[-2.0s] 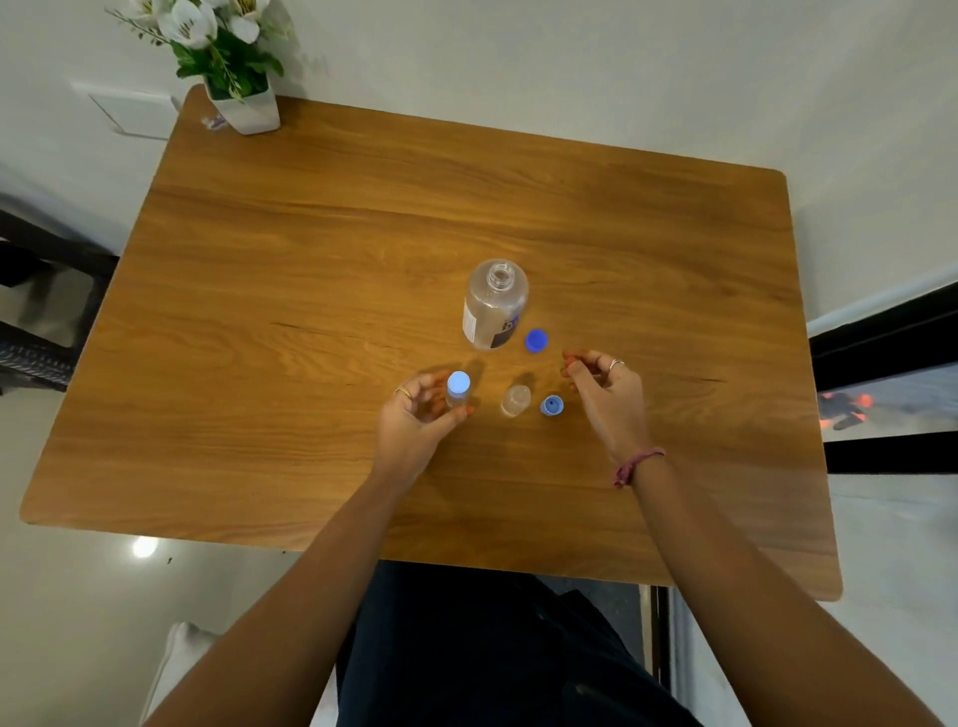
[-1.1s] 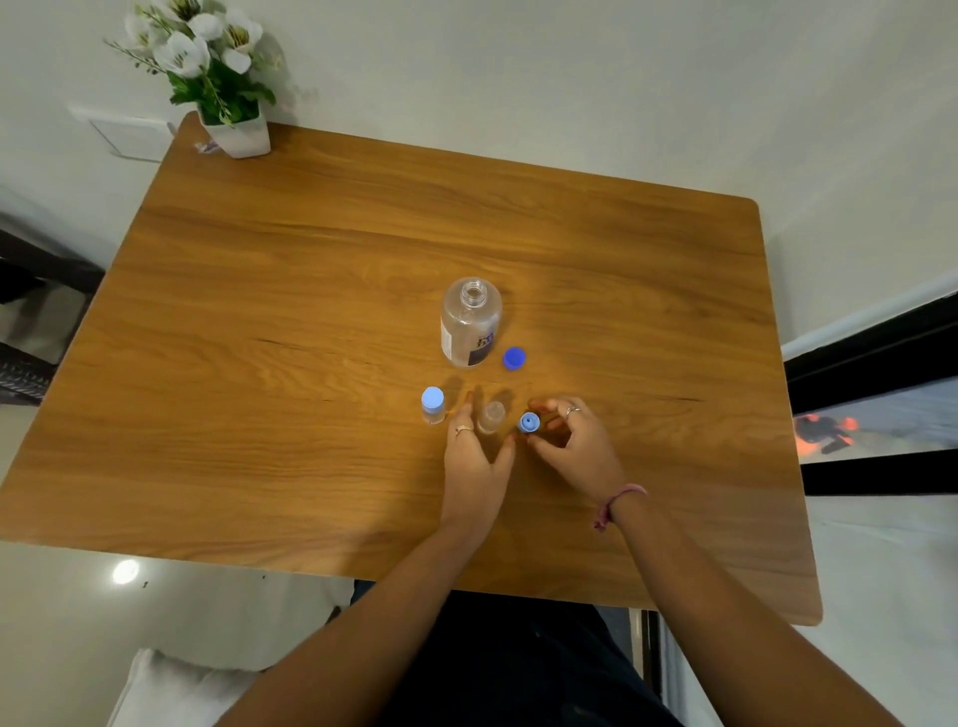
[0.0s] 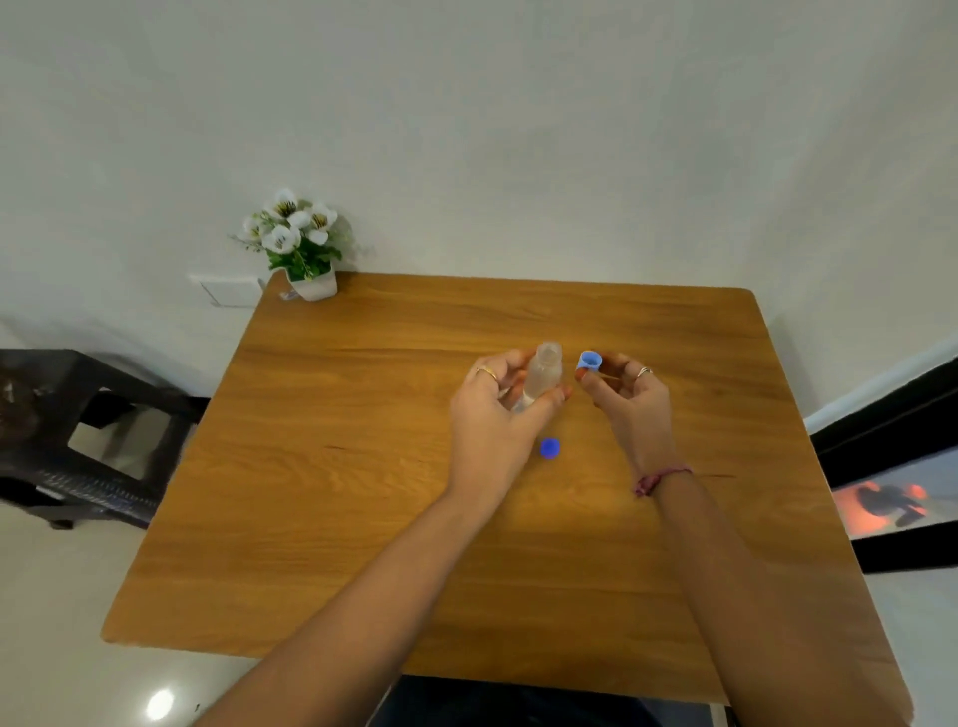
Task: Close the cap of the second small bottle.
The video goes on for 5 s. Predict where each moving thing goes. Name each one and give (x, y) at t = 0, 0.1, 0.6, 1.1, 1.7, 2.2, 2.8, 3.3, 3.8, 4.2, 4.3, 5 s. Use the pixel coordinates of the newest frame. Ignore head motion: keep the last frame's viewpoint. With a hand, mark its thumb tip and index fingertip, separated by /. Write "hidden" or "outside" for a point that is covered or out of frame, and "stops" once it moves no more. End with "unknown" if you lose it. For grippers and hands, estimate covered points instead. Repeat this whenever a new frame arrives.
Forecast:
small clear travel bottle: (542, 372) (535, 324) (485, 18) outside outside outside outside outside outside outside outside (511, 335)
light blue small bottle cap: (590, 361) (586, 315) outside outside outside outside outside outside outside outside outside (491, 289)
left hand: (567, 387)/(542, 352) (558, 342)/(528, 306) (515, 63)/(474, 13) outside outside outside outside outside outside outside outside (463, 407)/(470, 386)
right hand: (580, 373)/(588, 358) (579, 331)/(585, 310) outside outside outside outside outside outside outside outside outside (497, 315)/(498, 277)

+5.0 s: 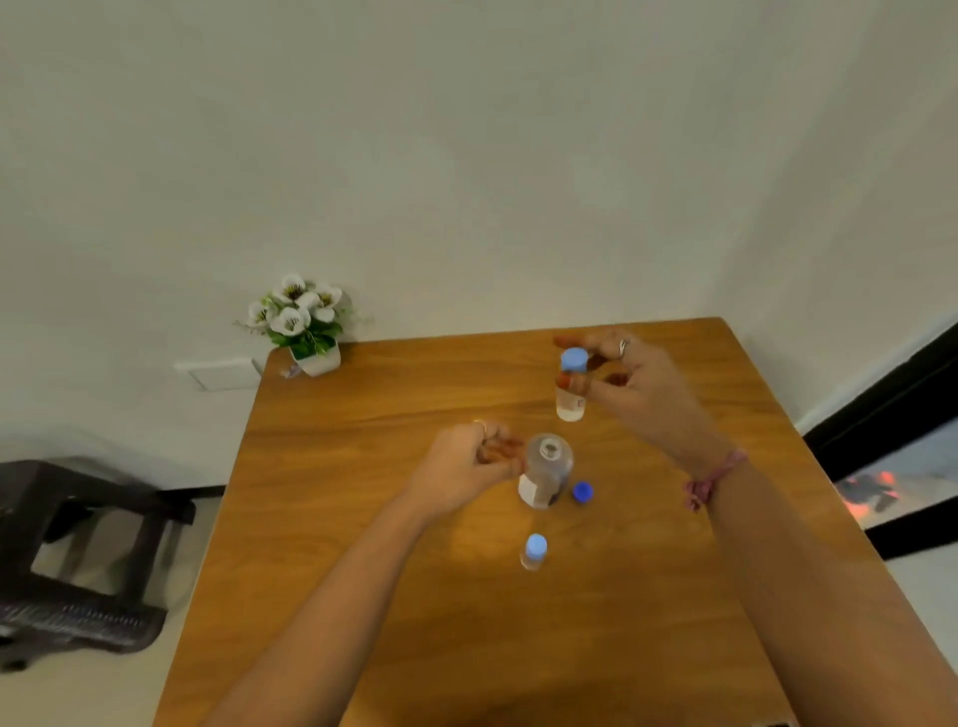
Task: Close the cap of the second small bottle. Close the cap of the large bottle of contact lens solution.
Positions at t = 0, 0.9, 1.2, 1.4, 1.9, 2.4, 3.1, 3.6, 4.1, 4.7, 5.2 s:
small clear travel bottle: (570, 394) (568, 553) stops
light blue small bottle cap: (573, 360) (574, 542) stops
large clear lens solution bottle: (545, 472) (545, 472) (545, 472) (545, 472) (545, 472) (544, 469) (538, 373) (540, 152) outside outside outside
dark blue large bottle cap: (582, 492) (582, 492) (582, 492) (582, 492) (582, 492) (584, 492) (598, 411) (624, 136) outside outside outside
left hand: (526, 468)/(525, 445) (530, 567)/(539, 516) (521, 562)/(534, 516) (514, 561)/(532, 516) (543, 506)/(495, 446) (564, 504)/(515, 440) (569, 400)/(521, 348) (574, 173)/(520, 117) outside outside outside
right hand: (560, 379)/(558, 344) (570, 556)/(559, 527) (570, 560)/(558, 524) (569, 571)/(556, 526) (596, 501)/(592, 464) (578, 501)/(576, 479) (587, 418)/(592, 393) (615, 154)/(637, 131) outside outside outside

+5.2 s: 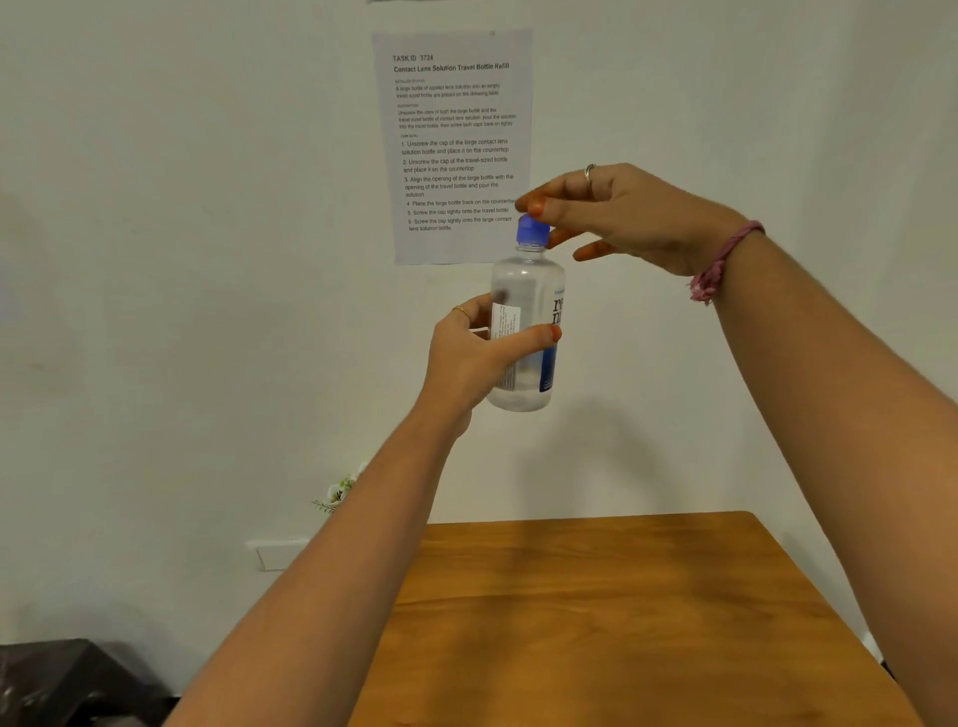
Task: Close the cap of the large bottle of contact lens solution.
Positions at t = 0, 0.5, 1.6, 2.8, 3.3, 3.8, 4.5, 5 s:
large clear lens solution bottle: (525, 330) (527, 338) (518, 355) (542, 376) (561, 390) (572, 406) (580, 534) (587, 631)
dark blue large bottle cap: (533, 231) (533, 240) (520, 266) (549, 302) (572, 318) (585, 344) (588, 482) (590, 592)
left hand: (549, 325)/(511, 296) (551, 333)/(509, 302) (540, 351)/(497, 320) (563, 377)/(519, 343) (582, 394)/(537, 358) (595, 411)/(547, 375) (607, 556)/(562, 508) (608, 665)/(575, 614)
right hand: (532, 208)/(518, 204) (528, 216)/(523, 215) (516, 252)/(532, 247) (545, 310)/(531, 290) (555, 325)/(561, 313) (579, 340)/(575, 331) (580, 492)/(586, 469) (587, 615)/(592, 581)

